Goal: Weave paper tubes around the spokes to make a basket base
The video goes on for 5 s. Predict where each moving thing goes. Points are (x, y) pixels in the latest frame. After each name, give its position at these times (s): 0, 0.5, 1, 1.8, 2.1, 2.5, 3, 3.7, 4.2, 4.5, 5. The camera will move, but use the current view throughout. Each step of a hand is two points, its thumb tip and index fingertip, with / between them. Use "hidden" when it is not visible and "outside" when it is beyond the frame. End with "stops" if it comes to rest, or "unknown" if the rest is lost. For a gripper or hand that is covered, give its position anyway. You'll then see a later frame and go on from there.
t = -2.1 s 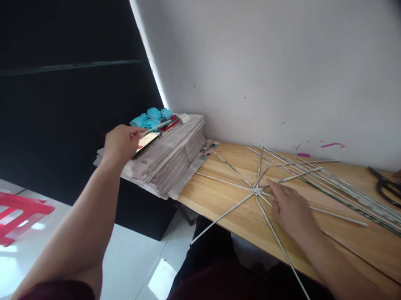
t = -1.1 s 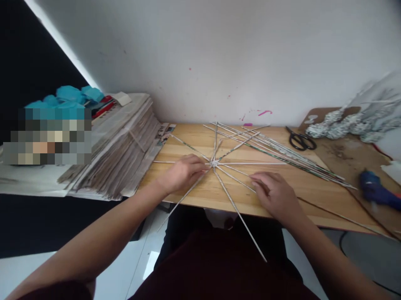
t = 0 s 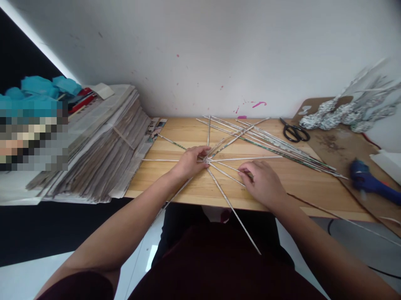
left hand: (206, 165)/(211, 149) (208, 165)/(210, 156) (210, 164)/(213, 160) (211, 164)/(213, 161) (211, 164)/(212, 161) (211, 164)/(213, 161) (210, 164)/(213, 162) (210, 164)/(212, 162) (205, 169)/(204, 168) (204, 169)/(203, 170) (205, 167)/(206, 164)
right hand: (242, 171)/(240, 172) (243, 170)/(242, 173) (241, 181)/(229, 173) (229, 171)/(218, 166) (228, 169)/(214, 163) (226, 168)/(216, 167) (219, 171)/(214, 169) (226, 167)/(221, 165) (222, 168)/(216, 165) (219, 174)/(216, 178) (214, 167)/(211, 165)

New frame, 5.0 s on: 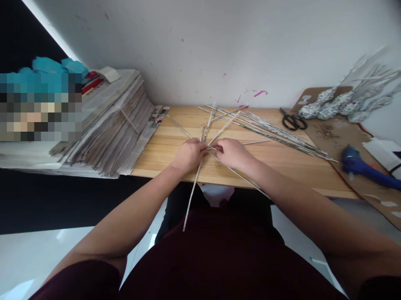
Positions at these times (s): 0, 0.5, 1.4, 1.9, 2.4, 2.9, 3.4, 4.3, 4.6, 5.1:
left hand: (206, 151)/(207, 149) (206, 150)/(206, 151) (206, 154)/(205, 154) (205, 151)/(203, 154) (209, 155)/(208, 152) (207, 156)/(207, 155) (206, 152)/(207, 151) (202, 155)/(208, 154) (202, 155)/(208, 156) (203, 155)/(209, 158)
right hand: (215, 151)/(211, 149) (215, 149)/(208, 152) (219, 178)/(220, 169) (219, 186)/(210, 173) (220, 188)/(215, 170) (213, 187)/(209, 179) (195, 180)/(197, 179) (211, 292)/(197, 281) (217, 157)/(212, 157) (218, 155)/(209, 157)

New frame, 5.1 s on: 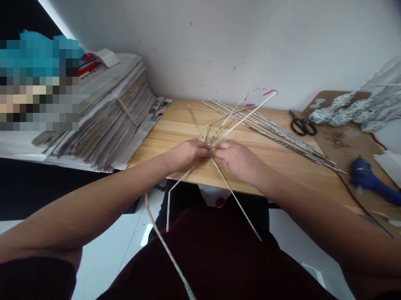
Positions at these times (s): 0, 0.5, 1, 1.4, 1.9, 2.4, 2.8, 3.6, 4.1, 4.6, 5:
woven paper-tube basket base with spokes: (211, 150) (205, 151) (204, 151) (203, 150) (201, 150) (201, 147) (204, 148) (204, 147) (203, 147) (205, 146) (208, 148)
left hand: (205, 154)/(211, 158) (197, 154)/(200, 155) (175, 158)/(178, 155) (172, 157)/(178, 156) (188, 152)/(190, 153) (193, 145)/(195, 146) (196, 145)/(199, 148) (199, 142)/(198, 142) (200, 146)/(201, 147) (203, 146)/(205, 145) (204, 147)/(206, 145)
right hand: (220, 156)/(210, 157) (210, 154)/(204, 152) (203, 151)/(203, 155) (201, 151)/(200, 153) (203, 149)/(199, 153) (204, 150)/(201, 154) (206, 151)/(201, 151) (210, 155)/(200, 156) (210, 157)/(197, 154) (211, 162)/(200, 161) (218, 153)/(212, 150)

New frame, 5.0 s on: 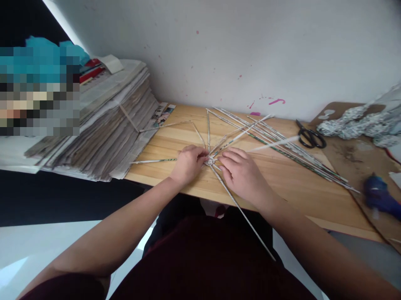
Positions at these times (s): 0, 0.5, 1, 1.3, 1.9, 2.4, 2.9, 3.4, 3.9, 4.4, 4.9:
left hand: (206, 157)/(208, 155) (206, 157)/(210, 155) (206, 157)/(212, 155) (207, 157)/(211, 155) (209, 160)/(213, 158) (209, 163)/(214, 159) (211, 165)/(218, 160) stops
right hand: (221, 166)/(214, 162) (227, 150)/(224, 146) (225, 151)/(222, 150) (226, 150)/(223, 152) (224, 161)/(220, 165) (224, 163)/(219, 166) (226, 165)/(221, 169) (227, 173)/(223, 179) (215, 142)/(219, 146) (211, 141)/(210, 146) (214, 150)/(213, 151)

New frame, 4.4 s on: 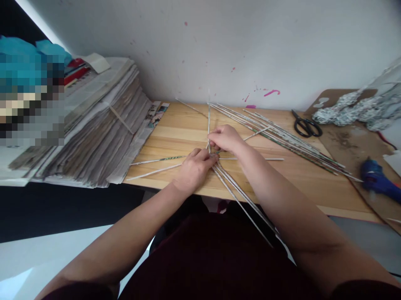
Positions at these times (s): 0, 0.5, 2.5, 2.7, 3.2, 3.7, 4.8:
woven paper-tube basket base with spokes: (214, 156) (214, 155) (215, 157) (216, 159) (225, 161) (224, 157) (227, 156)
left hand: (212, 162)/(218, 157) (212, 162)/(218, 157) (212, 161)/(217, 161) (212, 163)/(217, 161) (215, 158)/(220, 154) (219, 156)/(222, 154) (223, 159)/(220, 158)
right hand: (208, 138)/(208, 143) (212, 146)/(210, 148) (248, 163)/(241, 163) (224, 165)/(218, 155) (229, 169)/(228, 158) (228, 164)/(226, 155) (232, 156)/(228, 152)

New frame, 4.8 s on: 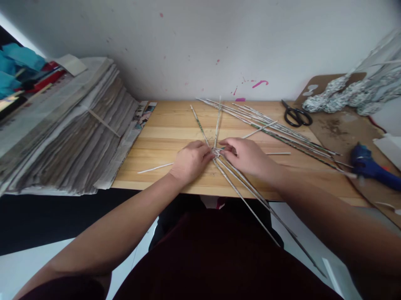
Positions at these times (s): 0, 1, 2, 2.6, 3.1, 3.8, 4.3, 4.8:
left hand: (213, 155)/(210, 155) (212, 157)/(215, 152) (213, 159)/(214, 155) (213, 161)/(214, 155) (205, 154)/(209, 149) (207, 156)/(212, 156) (218, 162)/(218, 163) (215, 164)/(217, 162)
right hand: (221, 152)/(218, 148) (226, 149)/(223, 154) (222, 148)/(217, 151) (226, 150)/(223, 156) (221, 156)/(218, 158) (221, 156)/(218, 159) (224, 157)/(216, 157) (225, 157)/(218, 160)

